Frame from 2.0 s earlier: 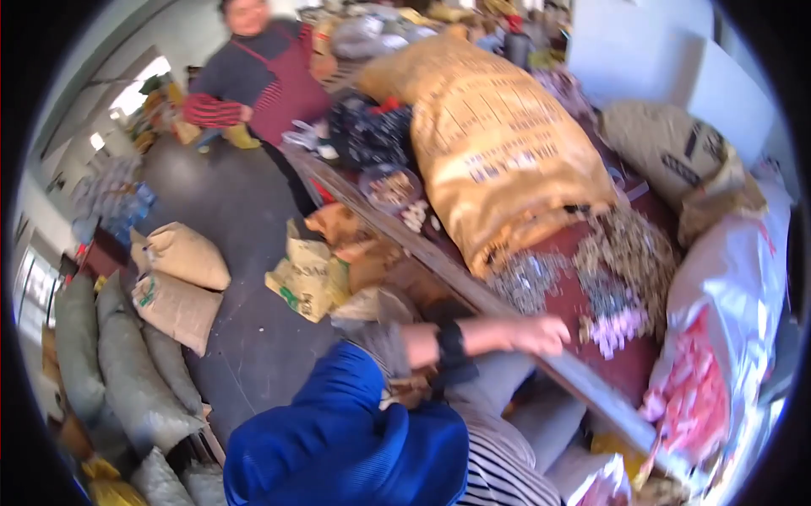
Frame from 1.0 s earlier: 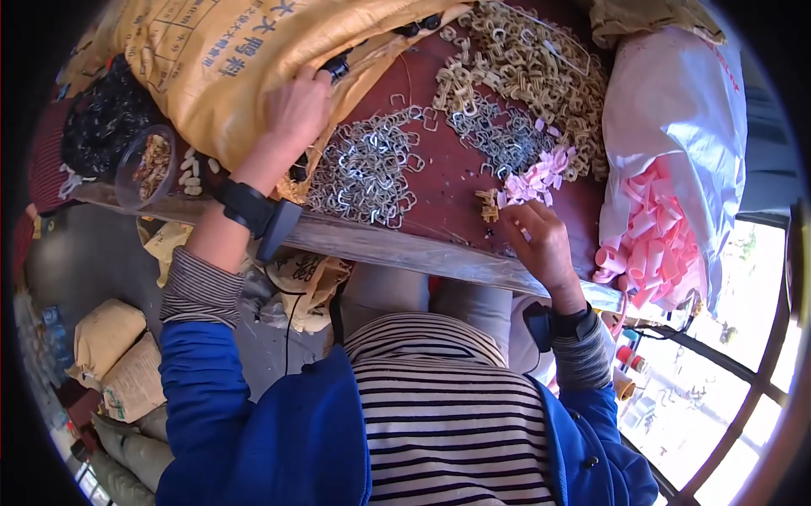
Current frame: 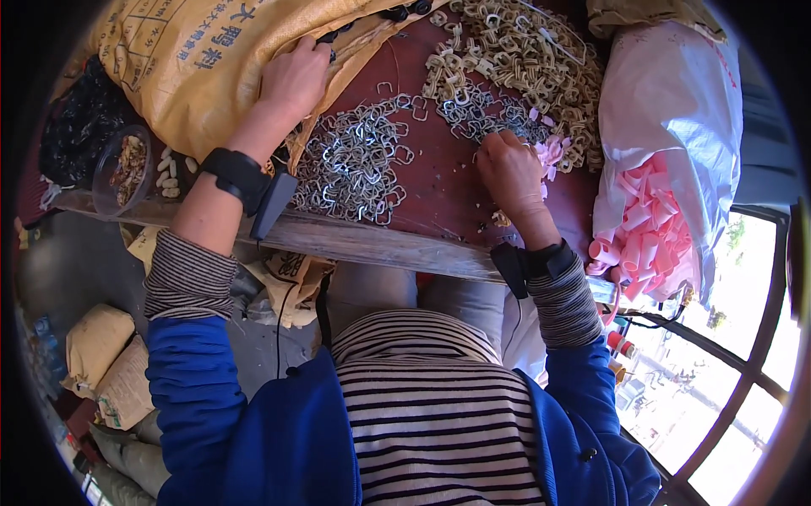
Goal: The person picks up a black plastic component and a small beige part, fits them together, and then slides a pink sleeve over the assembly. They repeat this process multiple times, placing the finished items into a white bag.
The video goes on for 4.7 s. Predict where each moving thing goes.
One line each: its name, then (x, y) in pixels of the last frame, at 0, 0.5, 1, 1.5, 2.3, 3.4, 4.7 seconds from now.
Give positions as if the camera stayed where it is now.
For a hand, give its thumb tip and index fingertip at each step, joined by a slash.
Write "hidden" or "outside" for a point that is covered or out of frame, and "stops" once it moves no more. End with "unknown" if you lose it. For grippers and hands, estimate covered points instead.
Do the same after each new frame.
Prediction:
black plastic component: (328, 54) (332, 78) (426, 184) (424, 183) (415, 167) (443, 176) (434, 167)
left hand: (321, 66)/(317, 59) (330, 83)/(324, 79) (402, 171)/(408, 166) (409, 169)/(421, 174) (438, 180)/(437, 192) (469, 192)/(464, 187) (464, 166)/(455, 179)
right hand: (483, 150)/(490, 152) (487, 151)/(494, 152) (478, 148)/(485, 150) (476, 147)/(483, 146) (476, 164)/(480, 157) (474, 195)/(469, 162) (494, 164)/(495, 151)

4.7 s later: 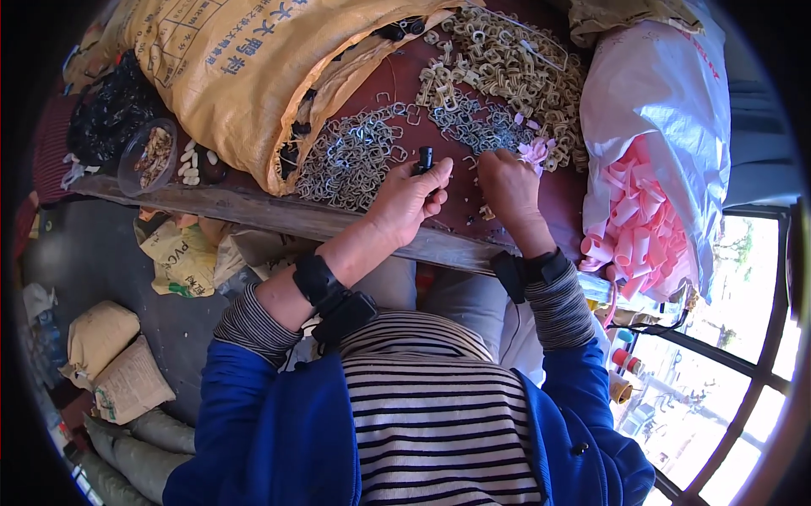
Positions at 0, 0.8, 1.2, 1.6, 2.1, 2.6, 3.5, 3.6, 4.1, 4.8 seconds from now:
black plastic component: (424, 162) (431, 171) (442, 184) (454, 205) (411, 193) (409, 215) (372, 205) (362, 196) (354, 164) (361, 158)
U-shaped metal wire clip: hidden hidden hidden hidden hidden hidden hidden hidden (400, 158) (386, 169)
left hand: (450, 160)/(444, 173) (430, 160)/(448, 162) (433, 182)/(447, 179) (447, 207)/(460, 206) (398, 190)/(416, 192) (394, 210)/(411, 211) (354, 204)/(375, 206) (346, 198)/(367, 196) (338, 171)/(354, 167) (342, 157)/(364, 160)
right hand: (484, 165)/(485, 154) (464, 187)/(466, 177) (452, 204)/(452, 196) (461, 220)/(460, 214) (424, 212)/(419, 196) (429, 254)/(403, 223) (390, 163)/(393, 154) (389, 159)/(396, 155) (407, 156)/(406, 170) (392, 180)/(388, 169)

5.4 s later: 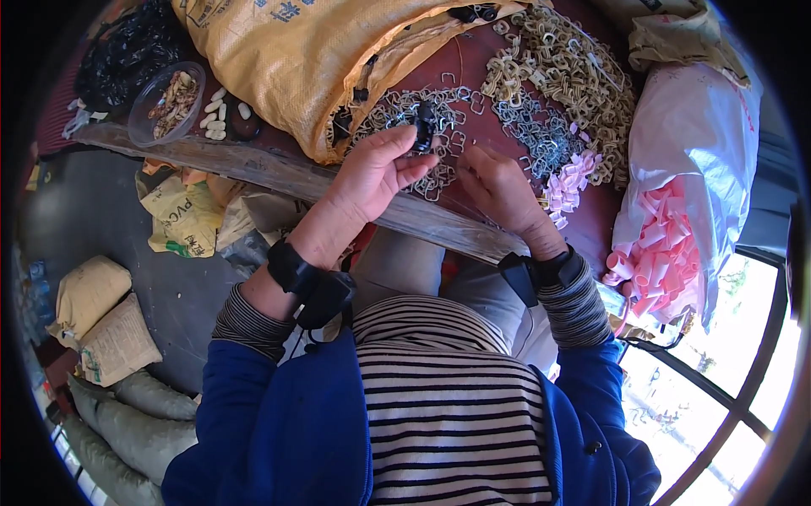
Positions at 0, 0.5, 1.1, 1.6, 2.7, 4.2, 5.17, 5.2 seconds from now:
black plastic component: (422, 129) (467, 173) (482, 191) (481, 196) (508, 194) (514, 205) (508, 199) (509, 199)
U-shaped metal wire clip: (457, 157) (473, 180) (476, 194) (479, 206) (507, 202) hidden hidden hidden
small beige plastic part: hidden hidden hidden hidden (528, 217) (510, 219) (505, 211) (505, 211)
left hand: (409, 132)/(425, 136) (448, 173)/(463, 173) (470, 193)/(483, 195) (470, 199)/(483, 202) (497, 197)/(509, 199) (498, 210)/(509, 209) stops
right hand: (462, 169)/(465, 165) (485, 187)/(486, 183) (489, 212)/(495, 205) (545, 212)/(551, 190) (544, 202)/(538, 209) (523, 217)/(513, 216) (558, 216)/(562, 212) (559, 215)/(563, 212)

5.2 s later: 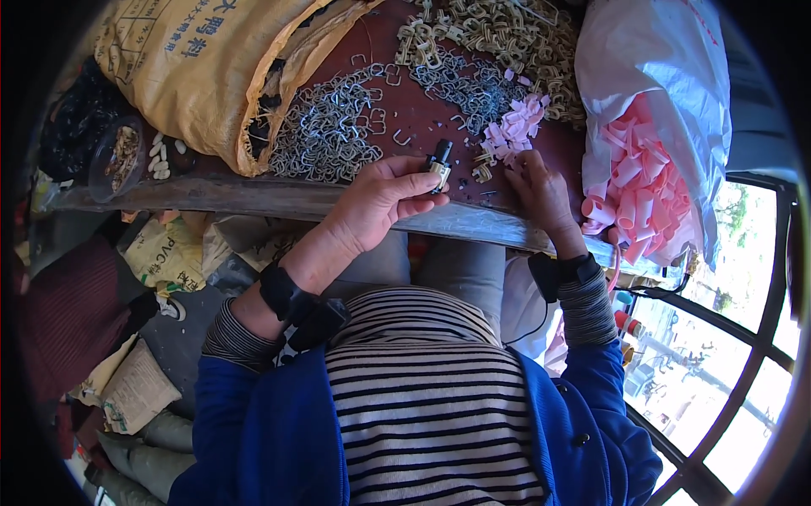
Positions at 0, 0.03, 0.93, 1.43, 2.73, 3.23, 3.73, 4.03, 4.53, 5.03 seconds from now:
black plastic component: (438, 162) (439, 162) (459, 170) (472, 196) (456, 184) (447, 215) (450, 212) hidden hidden hidden
small beige plastic part: (438, 176) (438, 175) (455, 185) (474, 198) (446, 189) (448, 211) hidden hidden hidden hidden
small pale pink plastic button: hidden hidden (464, 198) (479, 197) (443, 189) (442, 211) hidden hidden hidden hidden
pink plastic sleeve: hidden hidden hidden hidden (529, 192) (478, 216) (473, 224) (485, 252) (511, 239) (514, 237)
left hand: (431, 172)/(440, 171) (431, 171)/(441, 171) (444, 180)/(456, 178) (462, 198)/(474, 198) (447, 182)/(451, 182) (455, 206)/(460, 206) (464, 214)/(467, 206) (468, 231)/(473, 206) (512, 251)/(518, 218) (515, 251)/(520, 223)
right hand: (515, 171)/(520, 166) (517, 170)/(521, 165) (467, 203)/(471, 197) (474, 206)/(486, 188) (521, 206)/(531, 178) (467, 233)/(471, 191) (459, 246)/(466, 191) (469, 297)/(456, 210) (488, 302)/(509, 213) (495, 282)/(508, 217)

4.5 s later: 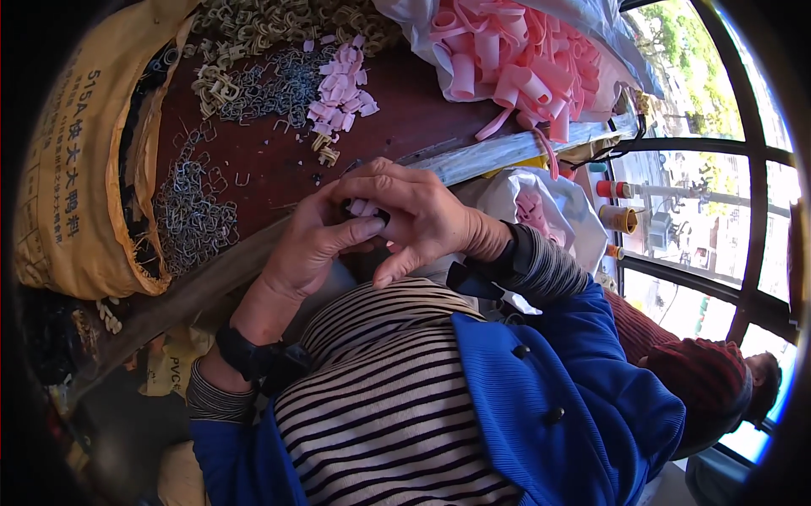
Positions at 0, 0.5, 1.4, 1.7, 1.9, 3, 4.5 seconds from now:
pink plastic sleeve: (369, 211) (375, 205) (389, 254) hidden hidden hidden hidden
left hand: (377, 223)/(378, 180) (385, 218)/(384, 182) (385, 157)/(405, 140) (375, 169)/(368, 136) (333, 154)/(335, 133) (238, 74)/(230, 58) (173, 117)/(165, 93)
right hand: (380, 288)/(342, 192) (375, 265)/(354, 191) (389, 286)/(373, 248) (499, 240)/(495, 216) (526, 239)/(529, 225) (431, 227)/(416, 213) (417, 189)/(399, 182)

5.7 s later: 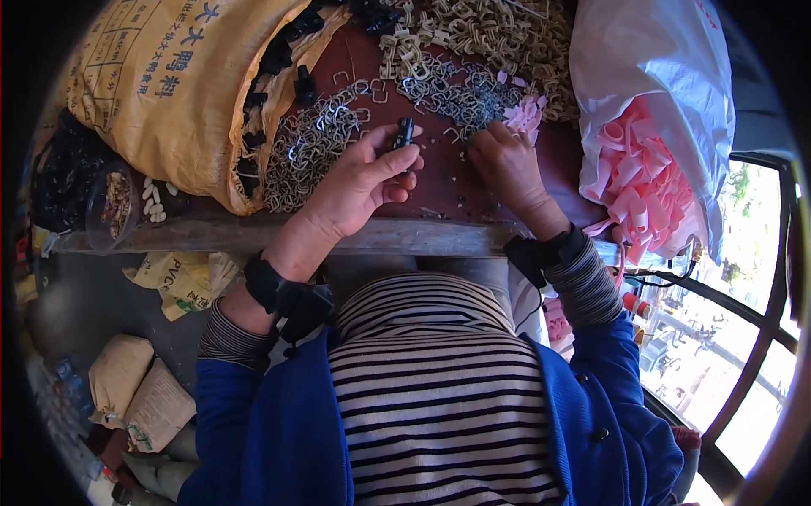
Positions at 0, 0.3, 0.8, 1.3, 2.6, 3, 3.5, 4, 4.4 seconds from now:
black plastic component: (402, 137) (424, 161) (429, 156) (431, 154) (429, 153) (427, 147) (438, 146) (449, 158) (456, 173)
left hand: (404, 142)/(417, 130) (437, 170)/(448, 154) (447, 171)/(455, 155) (462, 166)/(459, 155) (461, 161)/(458, 162) (458, 157)/(455, 157) (460, 154)/(455, 154) (446, 147)/(456, 145) (447, 166)/(463, 169)
right hand: (477, 149)/(481, 145) (471, 143)/(478, 139) (472, 150)/(473, 146) (467, 147)/(468, 140) (470, 162)/(469, 163) (467, 159)/(468, 160) (466, 160)/(464, 162) (472, 169)/(476, 162) (468, 182)/(466, 175)

